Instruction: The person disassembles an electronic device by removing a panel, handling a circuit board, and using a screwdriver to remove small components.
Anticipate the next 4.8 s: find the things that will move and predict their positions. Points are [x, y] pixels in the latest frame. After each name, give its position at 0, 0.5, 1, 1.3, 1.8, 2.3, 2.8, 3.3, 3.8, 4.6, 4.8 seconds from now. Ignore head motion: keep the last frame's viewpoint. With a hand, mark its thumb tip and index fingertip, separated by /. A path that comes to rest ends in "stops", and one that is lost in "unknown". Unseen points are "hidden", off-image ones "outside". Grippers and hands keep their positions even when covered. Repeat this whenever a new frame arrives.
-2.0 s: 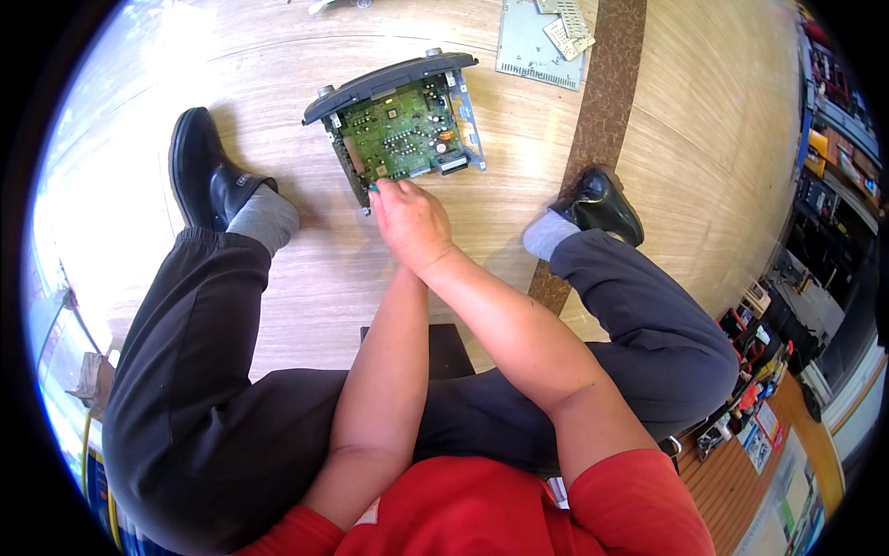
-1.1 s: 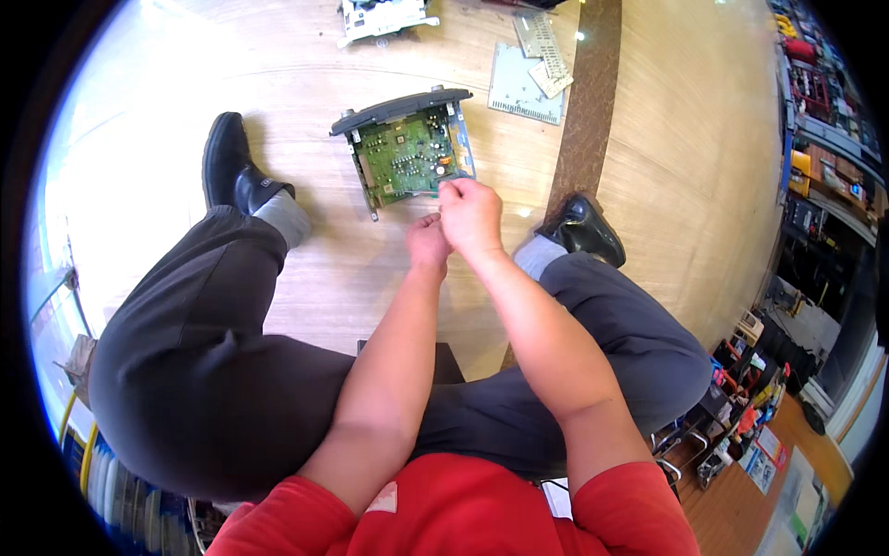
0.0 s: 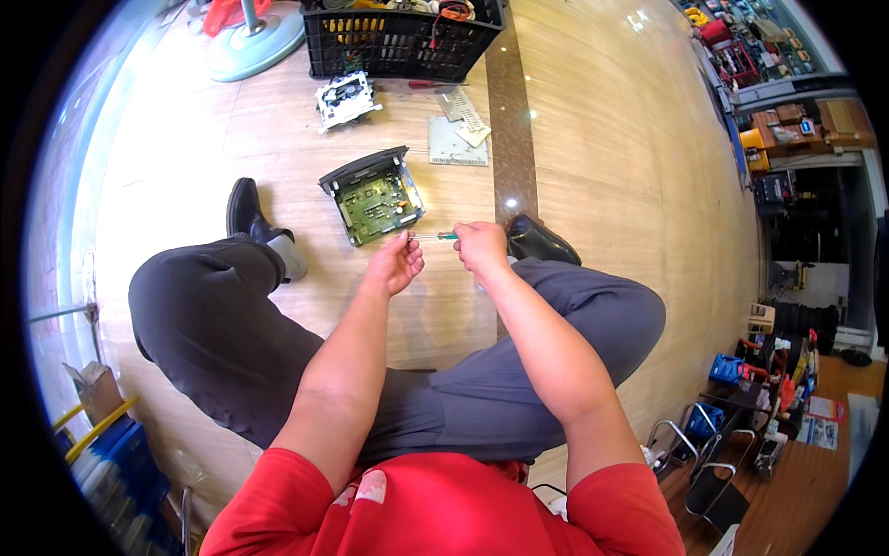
green-handled flathead screwdriver: [440, 236] [440, 236] [475, 193] [540, 135] [535, 149] [507, 166] [473, 200] [471, 204] [465, 206] [577, 130] [601, 110]
small metal component: [411, 235] [411, 236] hidden hidden hidden hidden hidden [460, 201] [487, 180] [546, 136] [563, 111]
left hand: [404, 231]/[411, 235] [404, 235]/[407, 235] [423, 266]/[424, 262] [417, 281]/[420, 277] [406, 274]/[403, 282] [402, 273]/[400, 282] [445, 217]/[452, 227] [456, 199]/[467, 211] [458, 203]/[465, 219] [408, 253]/[408, 255] [345, 272]/[335, 267]
right hand: [456, 225]/[454, 234] [456, 226]/[454, 238] [489, 198]/[485, 200] [550, 160]/[534, 154] [523, 167]/[512, 156] [495, 168]/[484, 162] [470, 207]/[473, 202] [463, 211]/[466, 205] [461, 211]/[464, 208] [544, 138]/[541, 137] [561, 118]/[558, 115]

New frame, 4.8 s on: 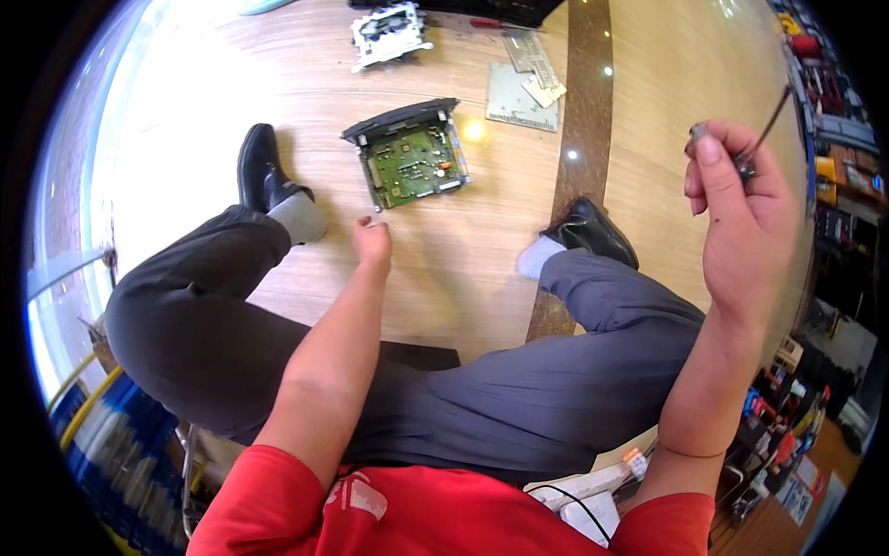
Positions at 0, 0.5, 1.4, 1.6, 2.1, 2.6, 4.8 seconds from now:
green-handled flathead screwdriver: [750, 156] [775, 195] [716, 168] [722, 165] [729, 168] [732, 174] [713, 167]
small metal component: [696, 132] [727, 167] [670, 156] [675, 149] [685, 151] [688, 155] [671, 150]
left hand: [380, 227]/[369, 219] [417, 230]/[411, 222] [399, 217]/[375, 207] [395, 203]/[376, 191] [387, 201]/[380, 192] [381, 188]/[379, 183] [383, 183]/[380, 180]
right hand: [693, 144]/[686, 135] [736, 179]/[726, 163] [674, 165]/[667, 156] [680, 157]/[671, 146] [690, 160]/[681, 148] [695, 164]/[684, 154] [674, 160]/[668, 151]

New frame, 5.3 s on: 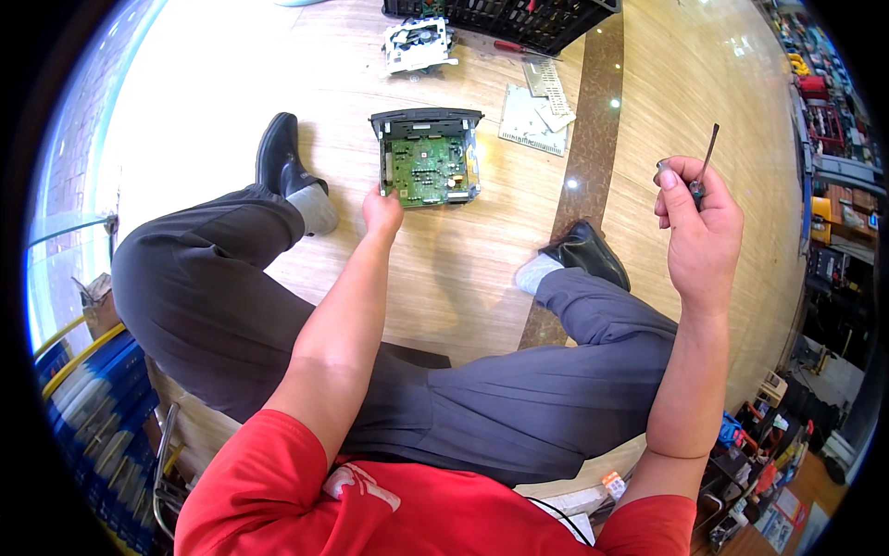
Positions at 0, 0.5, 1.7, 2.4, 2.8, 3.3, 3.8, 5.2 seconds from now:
open car stereo chassis with green circuit board: [428, 160] [429, 163] [424, 148] [428, 143] [428, 145] [423, 140] [428, 148] [423, 141]
small metal component: [663, 165] [661, 166] [665, 168] [667, 169] [662, 168] [660, 163] [657, 163] [680, 170]
left hand: [396, 190]/[391, 186] [399, 197]/[392, 195] [383, 183]/[377, 186] [391, 174]/[383, 166] [392, 178]/[384, 168] [381, 161]/[378, 167] [382, 146]/[378, 162] [373, 117]/[368, 135]
right hand: [664, 172]/[661, 166] [663, 173]/[660, 168] [669, 178]/[664, 168] [670, 177]/[664, 169] [663, 175]/[659, 170] [663, 172]/[659, 167] [661, 173]/[656, 168] [684, 179]/[679, 177]

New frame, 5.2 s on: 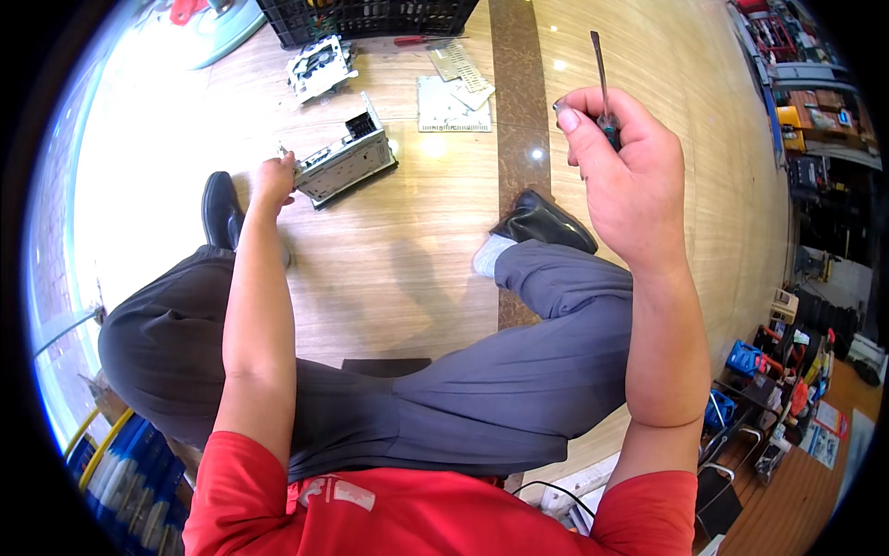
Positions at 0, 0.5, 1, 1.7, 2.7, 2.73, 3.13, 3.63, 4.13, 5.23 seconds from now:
green-handled flathead screwdriver: [607, 118] [610, 118] [602, 120] [576, 107] [437, 164] [432, 162] [408, 164] [386, 158] [379, 163] [373, 166]
small metal component: [560, 106] [562, 107] [557, 110] [528, 108] [397, 176] [394, 175] [374, 178] [346, 174] [343, 175] [346, 188]
left hand: [291, 152]/[293, 169] [298, 171]/[289, 180] [301, 170]/[285, 175] [275, 41]/outside [377, 176]/[388, 198] [376, 175]/[387, 197] [364, 166]/[375, 197] [330, 155]/[338, 185] [330, 156]/[341, 188] [337, 165]/[354, 189]
right hand: [566, 114]/[563, 115] [571, 118]/[568, 117] [563, 117]/[561, 118] [538, 111]/[531, 114] [409, 179]/[410, 166] [405, 178]/[406, 165] [383, 179]/[387, 163] [367, 181]/[372, 168] [363, 181]/[361, 167] [360, 189]/[367, 185]

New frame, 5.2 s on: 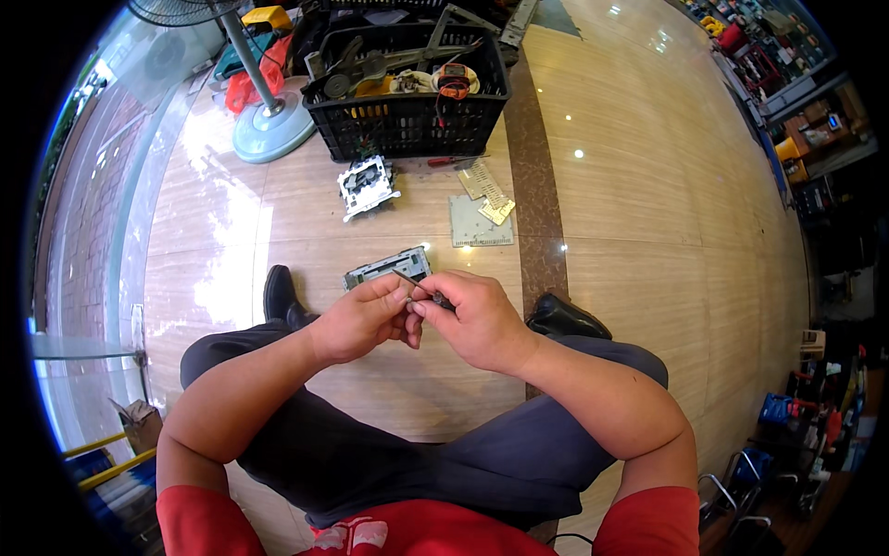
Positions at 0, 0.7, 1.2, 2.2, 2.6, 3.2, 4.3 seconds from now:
open car stereo chassis with green circuit board: [388, 265] [388, 265] [388, 265] [388, 265] [388, 265] [363, 294] [413, 284]
green-handled flathead screwdriver: [429, 292] [458, 276] [494, 289] [496, 269] [561, 245] [544, 223] [529, 243]
small metal component: [410, 304] [429, 283] [463, 300] [463, 280] [522, 256] hidden hidden
left hand: [402, 287]/[413, 304] [408, 270]/[419, 291] [281, 220]/[302, 219] [334, 259]/[323, 255] [354, 338]/[372, 333] [392, 292]/[389, 316] [473, 317]/[432, 306]
right hand: [421, 307]/[425, 304] [433, 291]/[436, 280] [464, 303]/[465, 300] [471, 287]/[474, 280] [525, 257]/[523, 251] [525, 230]/[526, 230] [513, 254]/[515, 254]

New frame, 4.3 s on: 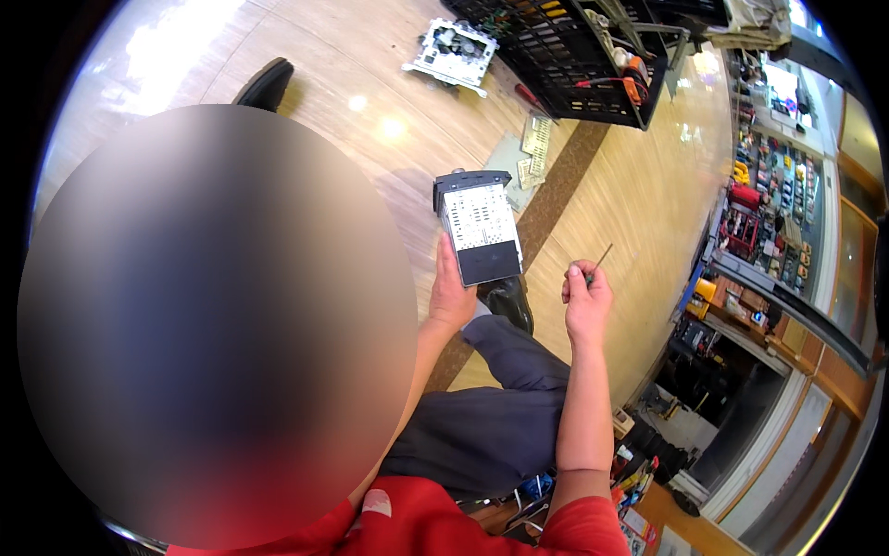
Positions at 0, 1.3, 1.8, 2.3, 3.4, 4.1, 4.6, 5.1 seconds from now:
open car stereo chassis with green circuit board: [478, 227] [458, 192] [467, 182] [472, 180] [473, 167] [489, 172] [487, 184] [459, 193]
green-handled flathead screwdriver: [593, 271] [584, 266] [579, 274] [585, 291] [504, 169] [512, 202] [462, 229] [466, 231]
small metal component: hidden [561, 259] [554, 268] [557, 287] hidden hidden hidden hidden
left hand: [475, 274]/[441, 235] [419, 203]/[415, 195] [395, 194]/[388, 182] [378, 192]/[374, 179] [384, 191]/[369, 180] [393, 187]/[379, 171] [390, 166]/[368, 158] [371, 172]/[348, 154]
right hand: [573, 266]/[572, 266] [562, 261]/[561, 262] [558, 270]/[557, 271] [560, 290]/[562, 284] [496, 166]/[497, 170] [502, 197]/[500, 197] [452, 226]/[450, 230] [457, 229]/[455, 233]

